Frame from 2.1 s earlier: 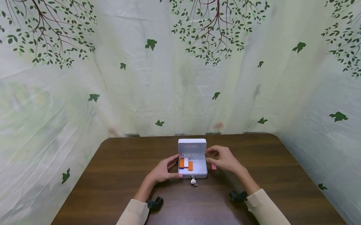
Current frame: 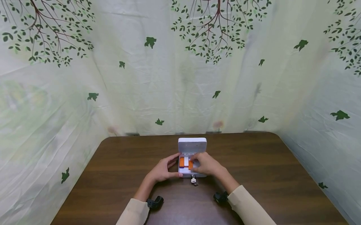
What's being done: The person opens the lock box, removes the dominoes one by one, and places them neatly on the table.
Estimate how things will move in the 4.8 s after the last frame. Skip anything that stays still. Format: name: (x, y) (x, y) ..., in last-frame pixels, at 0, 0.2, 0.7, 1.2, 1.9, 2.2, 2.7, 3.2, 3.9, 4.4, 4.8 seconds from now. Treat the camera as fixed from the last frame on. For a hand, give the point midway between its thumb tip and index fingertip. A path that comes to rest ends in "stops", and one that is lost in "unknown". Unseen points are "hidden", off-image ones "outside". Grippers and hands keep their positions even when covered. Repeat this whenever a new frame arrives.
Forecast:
orange domino: (191, 165) (191, 165) (190, 165) (190, 165) (192, 164) (194, 163) (197, 162) (201, 161) (209, 159) (218, 161) (220, 162)
right hand: (185, 166) (185, 167) (186, 167) (186, 167) (186, 164) (188, 163) (191, 163) (195, 161) (203, 159) (212, 161) (214, 162)

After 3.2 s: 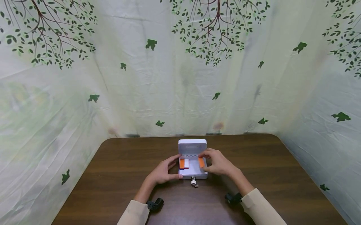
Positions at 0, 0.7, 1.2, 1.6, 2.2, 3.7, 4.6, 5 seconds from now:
orange domino: (201, 162) (209, 161) (218, 162) (220, 164) stops
right hand: (195, 163) (204, 161) (212, 162) (214, 164) (215, 165) (213, 163) (204, 160) (197, 161)

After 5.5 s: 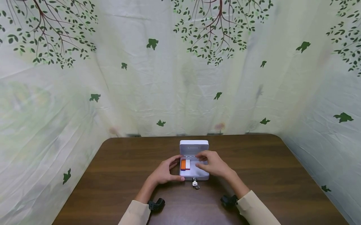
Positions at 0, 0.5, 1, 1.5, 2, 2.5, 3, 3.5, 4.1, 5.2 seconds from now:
white domino: (188, 164) (188, 164) (188, 164) (188, 164) (188, 165) (188, 165) (189, 165) (190, 164) (197, 162) (212, 162)
right hand: (191, 161) (187, 164) (184, 166) (183, 169) (184, 169) (182, 167) (183, 166) (184, 166) (191, 163) (206, 164)

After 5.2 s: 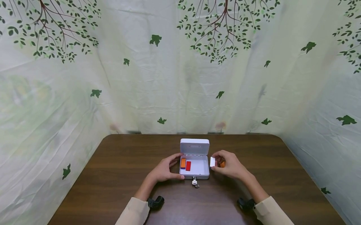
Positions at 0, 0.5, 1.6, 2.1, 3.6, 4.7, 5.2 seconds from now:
white domino: (213, 162) (220, 162) (228, 164) stops
right hand: (207, 163) (214, 163) (222, 164) (223, 165) (223, 165) (205, 161) (196, 161)

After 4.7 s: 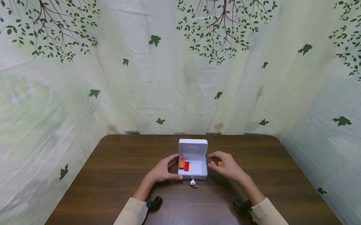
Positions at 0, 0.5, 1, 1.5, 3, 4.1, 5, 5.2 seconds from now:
red domino: (187, 166) (187, 166) (187, 166) (187, 166) (187, 166) (189, 165) (200, 161) (202, 161)
right hand: (203, 161) (195, 161) (188, 163) (185, 163) (183, 168) (185, 166) (196, 162) (198, 161)

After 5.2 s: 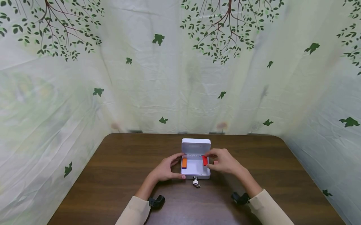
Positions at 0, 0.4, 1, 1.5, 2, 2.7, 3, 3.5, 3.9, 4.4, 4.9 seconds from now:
red domino: (205, 161) (210, 160) (217, 159) (223, 159) (228, 160) (235, 163) (236, 164) stops
right hand: (201, 161) (206, 161) (213, 160) (219, 159) (225, 161) (230, 163) (231, 164) stops

